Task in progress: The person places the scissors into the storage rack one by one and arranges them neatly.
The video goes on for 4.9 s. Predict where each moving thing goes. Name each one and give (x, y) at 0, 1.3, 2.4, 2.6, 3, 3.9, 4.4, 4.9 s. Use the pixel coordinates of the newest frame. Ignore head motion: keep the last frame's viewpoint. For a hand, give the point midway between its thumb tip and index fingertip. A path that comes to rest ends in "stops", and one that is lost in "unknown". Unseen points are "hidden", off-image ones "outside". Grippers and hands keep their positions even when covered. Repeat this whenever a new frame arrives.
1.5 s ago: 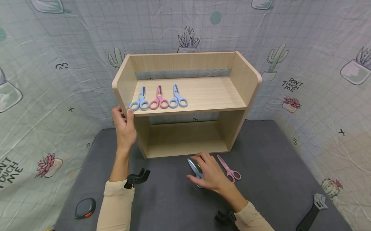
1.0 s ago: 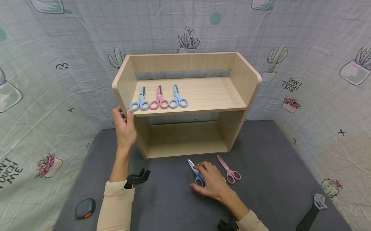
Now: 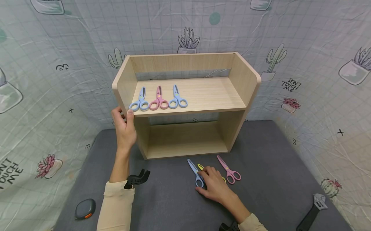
light blue scissors: (197, 173) (198, 174) (194, 168) (193, 167) (192, 163) (193, 103) (195, 95) (197, 96)
right hand: (196, 182) (198, 182) (194, 176) (192, 175) (191, 171) (192, 113) (193, 103) (195, 103)

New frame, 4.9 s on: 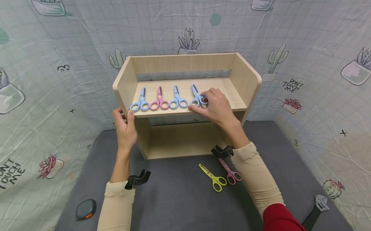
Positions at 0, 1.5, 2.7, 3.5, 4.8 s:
right hand: (195, 104) (194, 102) (202, 136) (204, 160) (210, 182)

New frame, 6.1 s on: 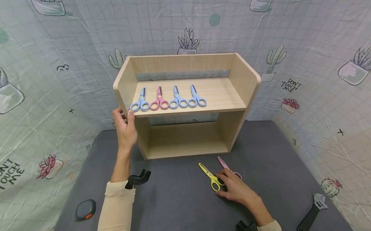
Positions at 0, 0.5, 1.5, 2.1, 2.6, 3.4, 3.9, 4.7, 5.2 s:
yellow scissors: (212, 177) (212, 176) (213, 176) (213, 175) (210, 171) (213, 154) (216, 138) (216, 126) (218, 101)
right hand: (215, 185) (214, 186) (213, 186) (213, 185) (211, 181) (213, 163) (216, 149) (216, 136) (216, 110)

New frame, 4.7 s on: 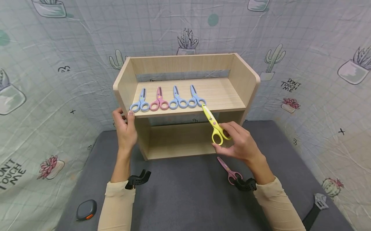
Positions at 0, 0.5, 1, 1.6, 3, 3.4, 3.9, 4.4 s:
yellow scissors: (215, 126) (217, 101) (214, 96) stops
right hand: (215, 135) (216, 110) (213, 103) (212, 102) (214, 102) (218, 111) (222, 129) (224, 146)

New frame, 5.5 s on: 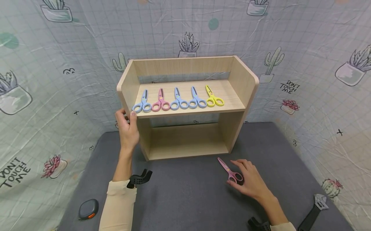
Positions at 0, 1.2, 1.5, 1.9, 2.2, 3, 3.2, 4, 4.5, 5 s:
pink scissors: (230, 172) (230, 172) (230, 172) (230, 172) (229, 172) (234, 170) (237, 168) (253, 155) (257, 146) (250, 131)
right hand: (229, 172) (232, 180) (230, 178) (229, 179) (229, 180) (234, 178) (237, 176) (252, 164) (257, 156) (250, 141)

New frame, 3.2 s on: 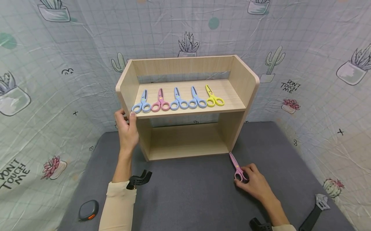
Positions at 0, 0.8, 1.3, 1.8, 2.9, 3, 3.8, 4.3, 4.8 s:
pink scissors: (238, 169) (254, 155) (258, 147) (251, 132) (230, 103) (229, 102) (229, 98) stops
right hand: (237, 176) (253, 164) (257, 156) (251, 141) (229, 112) (228, 111) (228, 106) (229, 104) (227, 102)

